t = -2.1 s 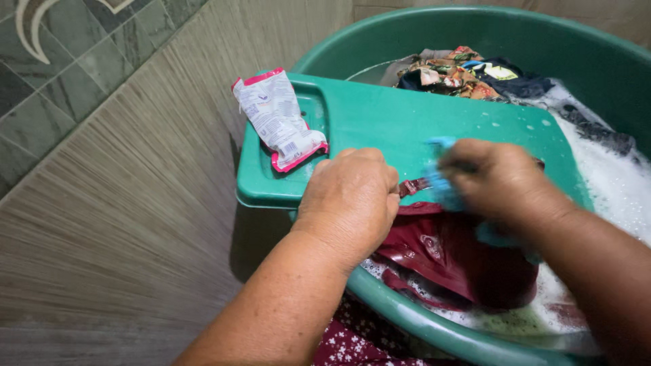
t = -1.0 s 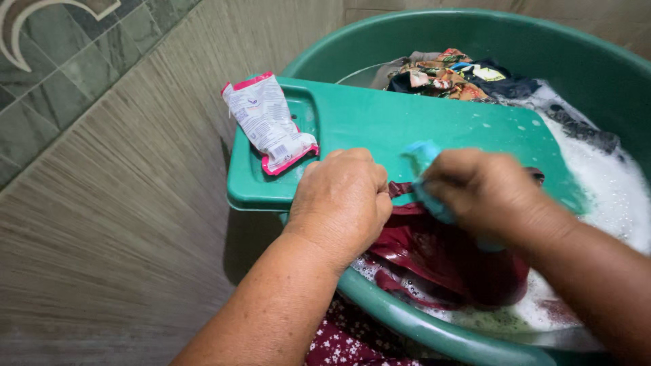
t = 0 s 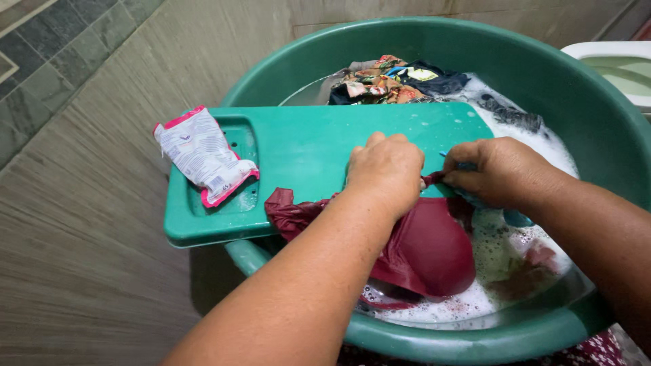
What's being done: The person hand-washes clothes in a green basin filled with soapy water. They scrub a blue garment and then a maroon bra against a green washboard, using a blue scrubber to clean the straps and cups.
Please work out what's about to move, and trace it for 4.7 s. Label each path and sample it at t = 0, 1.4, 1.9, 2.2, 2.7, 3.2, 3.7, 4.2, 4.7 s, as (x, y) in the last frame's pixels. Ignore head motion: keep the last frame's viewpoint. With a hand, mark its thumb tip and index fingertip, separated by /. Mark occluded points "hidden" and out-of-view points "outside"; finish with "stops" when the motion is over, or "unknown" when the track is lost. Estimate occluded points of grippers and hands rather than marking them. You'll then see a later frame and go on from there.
maroon bra: (419, 242) (403, 259) (400, 266) (399, 270) (400, 260) (401, 255) (394, 253) (400, 256) (393, 266)
blue mesh scrubber: (514, 216) (503, 201) (476, 207) (472, 209) (501, 210) (492, 175) (470, 178) (481, 167) (408, 155)
left hand: (420, 185)/(418, 172) (366, 133)/(362, 119) (390, 162)/(387, 149) (382, 148)/(377, 137) (349, 119)/(349, 112) (338, 126)/(332, 124) (316, 186)/(325, 188) (310, 198)/(321, 202) (311, 207)/(325, 207)
right hand: (448, 185)/(451, 179) (462, 173)/(461, 162) (437, 183)/(420, 162) (426, 191)/(424, 184) (476, 199)/(459, 187) (483, 133)/(476, 130) (448, 138)/(455, 118) (452, 120)/(457, 109) (406, 175)/(410, 171)

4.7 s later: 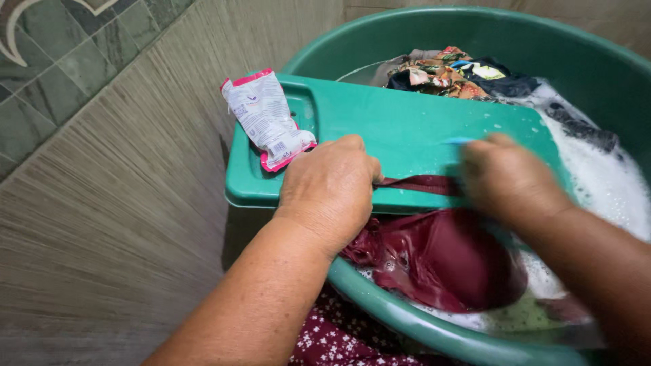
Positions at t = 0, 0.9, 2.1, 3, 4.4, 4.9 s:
maroon bra: (439, 254) (433, 263) (474, 249) (446, 177) (358, 169) (527, 234)
blue mesh scrubber: (463, 147) (430, 191) (569, 251) (626, 274) (507, 162) (545, 156)
left hand: (362, 184)/(376, 186) (363, 180)/(373, 183) (523, 230)/(495, 203) (472, 38)/(460, 65) (448, 194)/(446, 186) (537, 187)/(499, 181)
right hand: (457, 167)/(461, 165) (437, 187)/(439, 184) (516, 209)/(506, 202) (565, 247)/(545, 218) (461, 242)/(482, 200) (570, 194)/(550, 188)

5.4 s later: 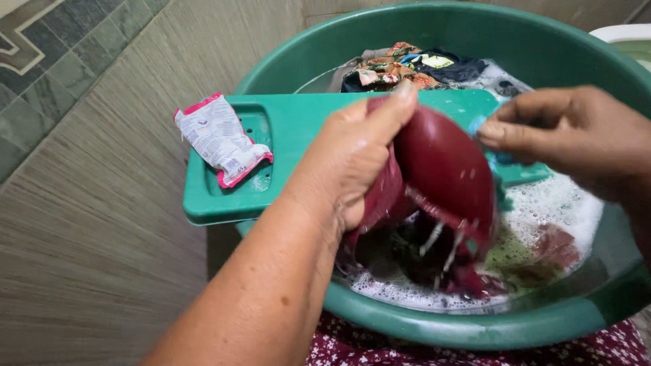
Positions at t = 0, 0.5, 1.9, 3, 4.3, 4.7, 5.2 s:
maroon bra: (432, 178) (441, 163) (315, 153) (313, 167) (310, 170) (309, 173) (311, 175)
blue mesh scrubber: (493, 147) (536, 129) (445, 149) (450, 132) (492, 162) (433, 144) (439, 148)
left hand: (410, 86)/(431, 110) (394, 8)/(440, 34) (402, 151)/(404, 144) (394, 179)/(401, 173) (392, 183)/(400, 180) stops
right hand: (484, 141)/(484, 143) (498, 135)/(494, 109) (443, 141)/(446, 123) (454, 152)/(441, 148) (469, 140)/(463, 130) (432, 155)/(427, 148) (434, 154)/(432, 147)

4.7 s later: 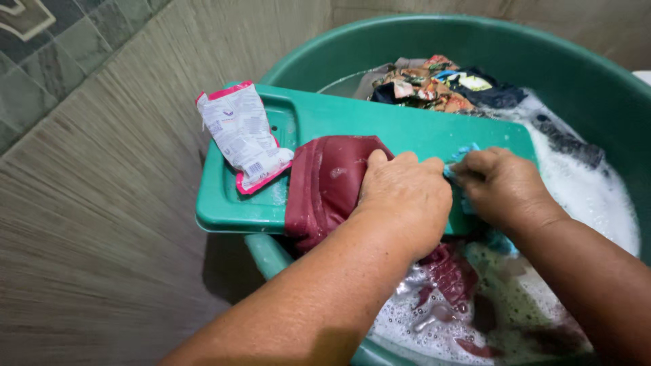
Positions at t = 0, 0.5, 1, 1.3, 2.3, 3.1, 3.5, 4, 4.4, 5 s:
maroon bra: (334, 181) (336, 183) (334, 181) (333, 188) (328, 187) (318, 186) (304, 186) (324, 191) (328, 190) (361, 218)
blue mesh scrubber: (466, 168) (472, 172) (462, 149) (482, 174) (469, 181) (449, 177) (541, 210) (555, 208) (553, 212) (549, 220)
left hand: (427, 213)/(434, 207) (429, 210)/(434, 205) (430, 207)/(436, 203) (429, 217)/(434, 211) (422, 215)/(428, 214) (409, 211)/(414, 209) (396, 198)/(402, 190) (453, 219)/(458, 210) (457, 203)/(462, 199) (441, 131)/(438, 136)
right hand: (463, 179)/(459, 170) (466, 178)/(464, 170) (465, 182)/(461, 174) (473, 180)/(469, 171) (468, 192)/(464, 180) (457, 199)/(458, 194) (540, 166)/(542, 158) (554, 184)/(548, 161) (479, 225)/(479, 195) (516, 160)/(511, 142)

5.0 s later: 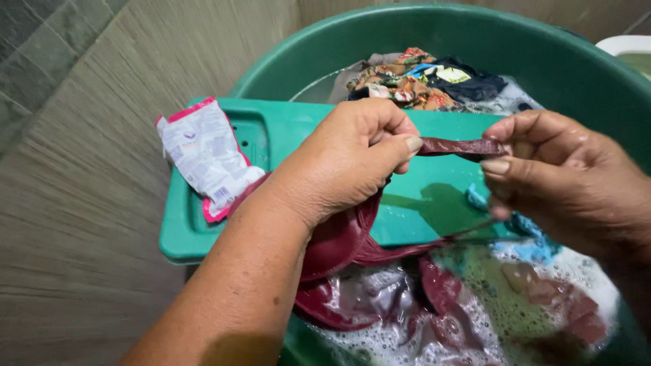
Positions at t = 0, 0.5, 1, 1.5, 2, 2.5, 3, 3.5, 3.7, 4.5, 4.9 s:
maroon bra: (346, 242) (361, 238) (393, 248) (469, 297) (440, 275) (443, 259) (418, 275) (417, 288) (418, 292) (398, 294) (392, 227)
blue mesh scrubber: (514, 226) (514, 226) (514, 226) (514, 226) (514, 226) (514, 226) (514, 226) (545, 223) (553, 227) (427, 222) (449, 259)
left hand: (417, 146)/(415, 149) (404, 162)/(391, 174) (403, 210)/(392, 187) (491, 313)/(470, 302) (425, 285)/(407, 254) (410, 249)/(418, 246) (352, 229)/(372, 203) (351, 251)/(366, 241) (358, 254)/(367, 246) (349, 262)/(367, 247) (354, 266)/(364, 244)
right hand: (500, 164)/(493, 145) (549, 161)/(534, 135) (543, 191)/(531, 167) (611, 150)/(587, 139) (566, 124)/(551, 135) (584, 96)/(576, 127) (443, 168)/(441, 173) (511, 209)/(511, 179) (538, 208)/(526, 178) (409, 201)/(407, 174) (425, 201)/(416, 188)

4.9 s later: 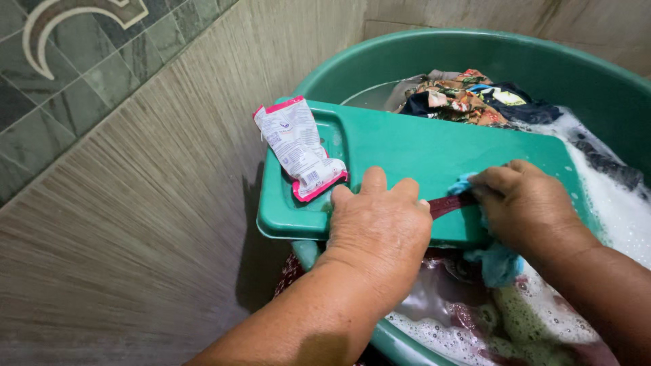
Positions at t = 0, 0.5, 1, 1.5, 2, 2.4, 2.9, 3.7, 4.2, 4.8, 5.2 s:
maroon bra: (448, 208) (442, 269) (437, 209) (438, 207) (445, 211) (444, 213) (429, 218) (430, 216) (425, 211) (481, 198) (483, 200)
blue mesh scrubber: (490, 249) (463, 238) (480, 264) (513, 238) (536, 255) (532, 221) (461, 209) (478, 266) (474, 258) (402, 197) (404, 197)
left hand: (406, 237)/(416, 221) (405, 243)/(412, 229) (403, 240)/(412, 225) (397, 233)/(408, 219) (412, 214)/(397, 214) (407, 212)/(387, 197) (400, 219)/(391, 205) (400, 219)/(392, 208) (398, 218)/(391, 206) (397, 214)/(389, 204) (396, 211)/(388, 204)
right hand: (472, 196)/(465, 184) (463, 207)/(457, 200) (471, 206)/(455, 196) (476, 207)/(472, 187) (474, 198)/(482, 195) (490, 162)/(486, 156) (462, 210)/(463, 205) (452, 204)/(452, 199) (451, 201)/(453, 197) (429, 209)/(428, 204) (427, 208)/(425, 206)

